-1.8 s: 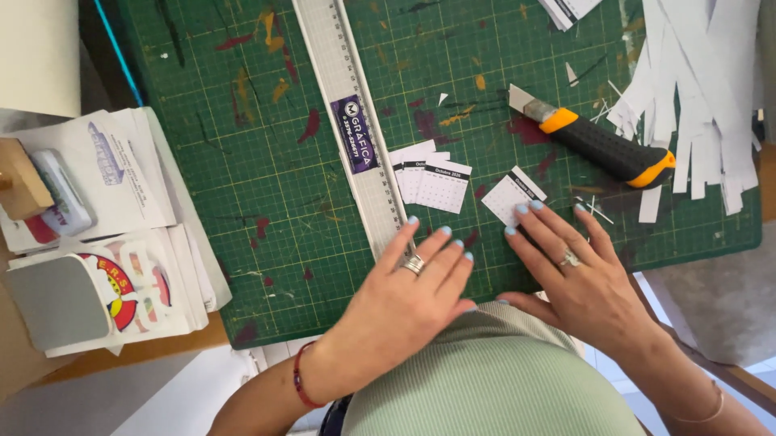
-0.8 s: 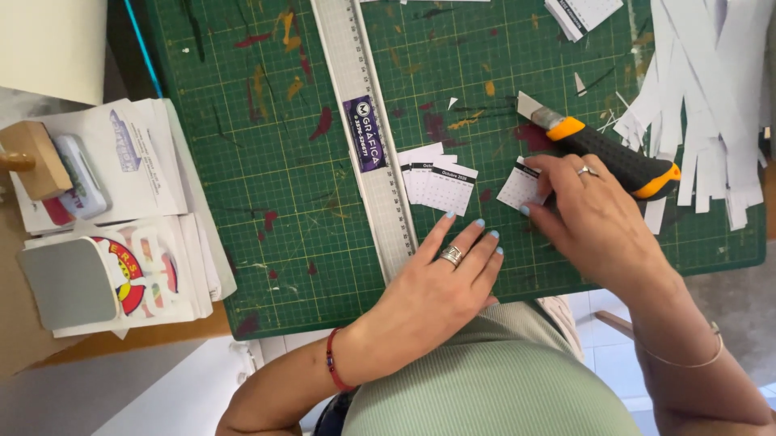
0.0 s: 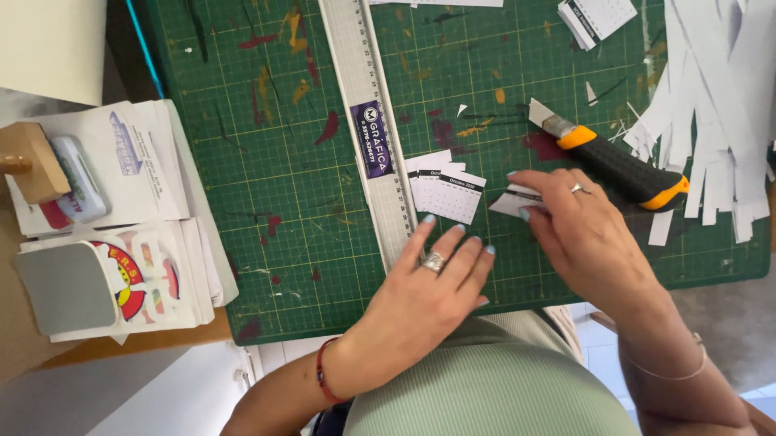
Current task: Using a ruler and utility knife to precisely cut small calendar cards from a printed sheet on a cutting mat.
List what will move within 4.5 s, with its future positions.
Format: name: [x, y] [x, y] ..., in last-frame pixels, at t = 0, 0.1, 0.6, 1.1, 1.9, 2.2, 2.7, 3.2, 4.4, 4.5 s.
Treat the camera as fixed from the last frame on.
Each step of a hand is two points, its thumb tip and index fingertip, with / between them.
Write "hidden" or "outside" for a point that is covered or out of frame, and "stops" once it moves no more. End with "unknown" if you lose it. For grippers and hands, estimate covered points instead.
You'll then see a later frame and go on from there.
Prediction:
metal ruler with purple label: [373, 139] [373, 139] [373, 140] [373, 139] [371, 140] [371, 140] [373, 140] [375, 149] [328, 146] [325, 147]
small stack of calendar cards: [515, 201] [508, 198] [460, 202] [458, 200] [450, 193] [449, 195] [473, 152] [475, 157] [470, 174] [466, 178]
October calendar cards: [450, 195] [450, 195] [450, 195] [450, 195] [444, 180] [450, 184] [477, 148] [478, 151] hidden hidden
left hand: [484, 295]/[487, 251] [468, 289]/[468, 245] [448, 272]/[437, 230] [450, 268]/[436, 225] [451, 269]/[440, 215] [446, 326]/[446, 240] [429, 329]/[432, 278] [439, 326]/[431, 296] [373, 341]/[362, 305] [393, 336]/[377, 297]
right hand: [534, 210]/[518, 177] [517, 210]/[509, 175] [456, 216]/[469, 174] [460, 203]/[470, 148] [454, 194]/[442, 154] [460, 194]/[455, 172] [495, 161]/[483, 138] [491, 163]/[490, 148] [486, 169]/[483, 165] [481, 172]/[479, 168]

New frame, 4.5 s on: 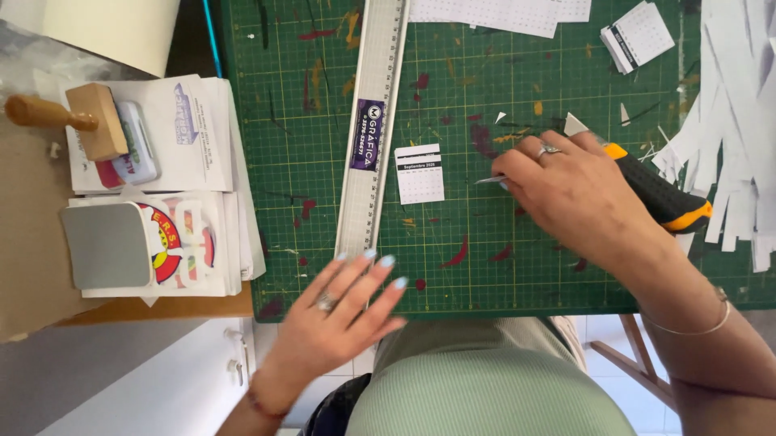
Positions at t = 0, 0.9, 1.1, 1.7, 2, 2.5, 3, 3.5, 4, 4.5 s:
small stack of calendar cards: [495, 180] [490, 224] [489, 223] [480, 225] [486, 222] [450, 98] [439, 126] [463, 145] [453, 131] [453, 154]
September calendar cards: [420, 174] [420, 174] [420, 174] [420, 174] [420, 174] [420, 174] [420, 174] [430, 188] [432, 189] [436, 191]
left hand: [410, 324]/[401, 282] [473, 228]/[476, 221] [472, 230]/[476, 214] [468, 227]/[466, 228] [468, 230]/[467, 215] [420, 219]/[418, 210] [420, 220]/[416, 208] [409, 204]/[411, 203] [419, 207]/[399, 166] [420, 205]/[408, 175]
right hand: [510, 175]/[508, 172] [525, 238]/[514, 198] [530, 236]/[513, 196] [540, 227]/[483, 215] [516, 199]/[496, 199] [471, 69]/[462, 77] [456, 98]/[446, 104] [480, 119]/[469, 122] [474, 105]/[470, 115] [475, 127]/[461, 132]

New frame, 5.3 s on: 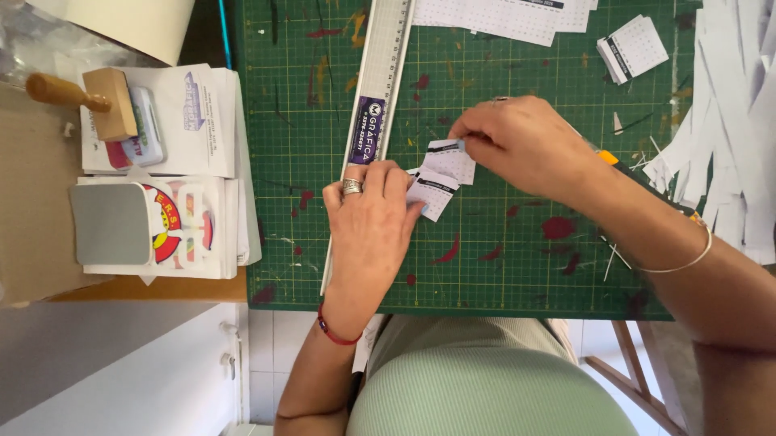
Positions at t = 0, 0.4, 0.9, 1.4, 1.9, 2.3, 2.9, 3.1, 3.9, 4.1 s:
small stack of calendar cards: [450, 161] [450, 142] [437, 166] [432, 196] [480, 208] [498, 199] [498, 201] [498, 200] [488, 206] [488, 212]
left hand: [421, 209]/[403, 193] [421, 209]/[405, 204] [420, 206]/[401, 201] [421, 207]/[414, 165] [475, 217]/[467, 170] [493, 232]/[471, 167] [473, 211]/[480, 185] [470, 210]/[474, 199] [471, 216]/[471, 209] [482, 223]/[479, 221]
right hand: [465, 141]/[458, 144] [471, 124]/[468, 120] [450, 147]/[446, 150] [459, 181]/[444, 179] [497, 210]/[491, 197] [509, 208]/[504, 185] [516, 212]/[514, 189] [514, 211]/[509, 196] [508, 211]/[500, 201] [517, 217]/[507, 207]

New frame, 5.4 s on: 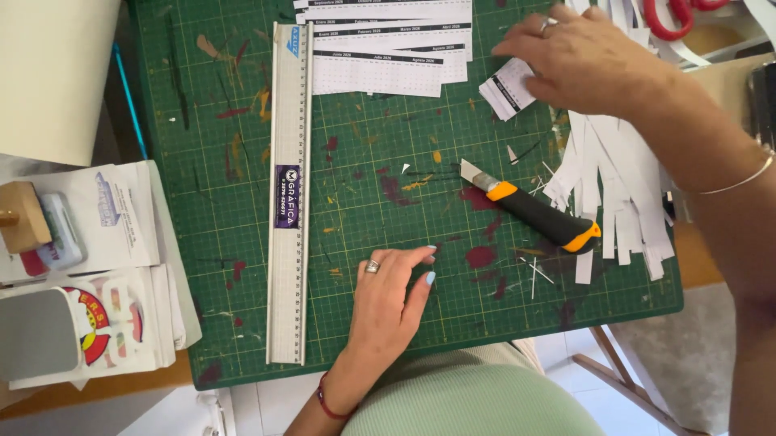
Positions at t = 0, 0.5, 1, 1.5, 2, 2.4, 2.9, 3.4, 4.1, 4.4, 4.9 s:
small stack of calendar cards: hidden [524, 92] [522, 93] [517, 74] [523, 70] [530, 74] [515, 51] [519, 23] [520, 13] [522, 8] outside
thick pile of calendar cards: [509, 90] [515, 97] [515, 97] [518, 75] [525, 70] [532, 74] [515, 51] [519, 23] [520, 13] [522, 8] outside
left hand: [426, 275]/[433, 250] [427, 275]/[434, 250] [428, 277]/[434, 249] [452, 241]/[460, 205] [496, 86]/[494, 69] [502, 77]/[496, 86] [444, 96]/[437, 59] [336, 215]/[335, 165] [316, 241]/[282, 195] [318, 235]/[281, 197] [299, 230]/[257, 199]
right hand: [527, 80]/[498, 53] [526, 107]/[504, 73] [525, 106]/[509, 72] [532, 82]/[523, 60] [532, 86]/[524, 53] [545, 70]/[537, 52] [529, 25]/[521, 27] outside outside [489, 11]/outside [462, 58]/[458, 21]

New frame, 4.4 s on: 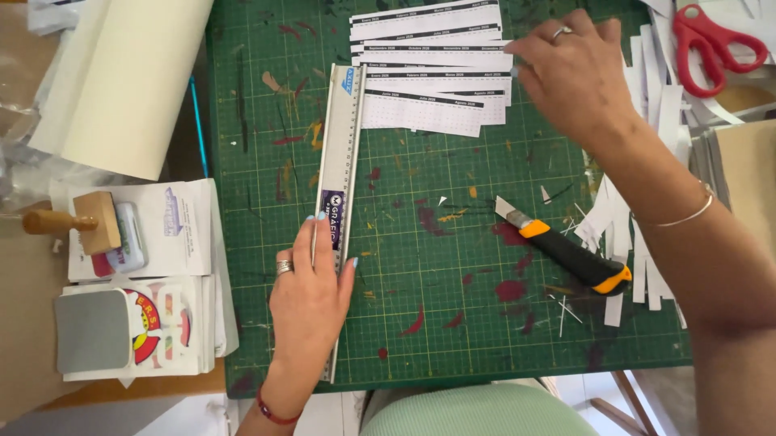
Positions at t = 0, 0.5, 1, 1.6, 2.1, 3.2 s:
metal ruler with purple label: [332, 220] [319, 219] [298, 223] stops
printed calendar strip: [416, 111] [416, 111] [409, 111] [410, 109] [421, 116] [435, 114]
left hand: [352, 259]/[322, 221] [334, 253]/[301, 222] [365, 251]/[327, 206] [448, 175]/[432, 123] [453, 171]/[444, 126] [426, 128]/[424, 75]
right hand: [526, 62]/[511, 48] [498, 103]/[496, 70] [466, 122]/[468, 75] [536, 80]/[517, 57] [502, 108]/[498, 78] [485, 115]/[480, 88]

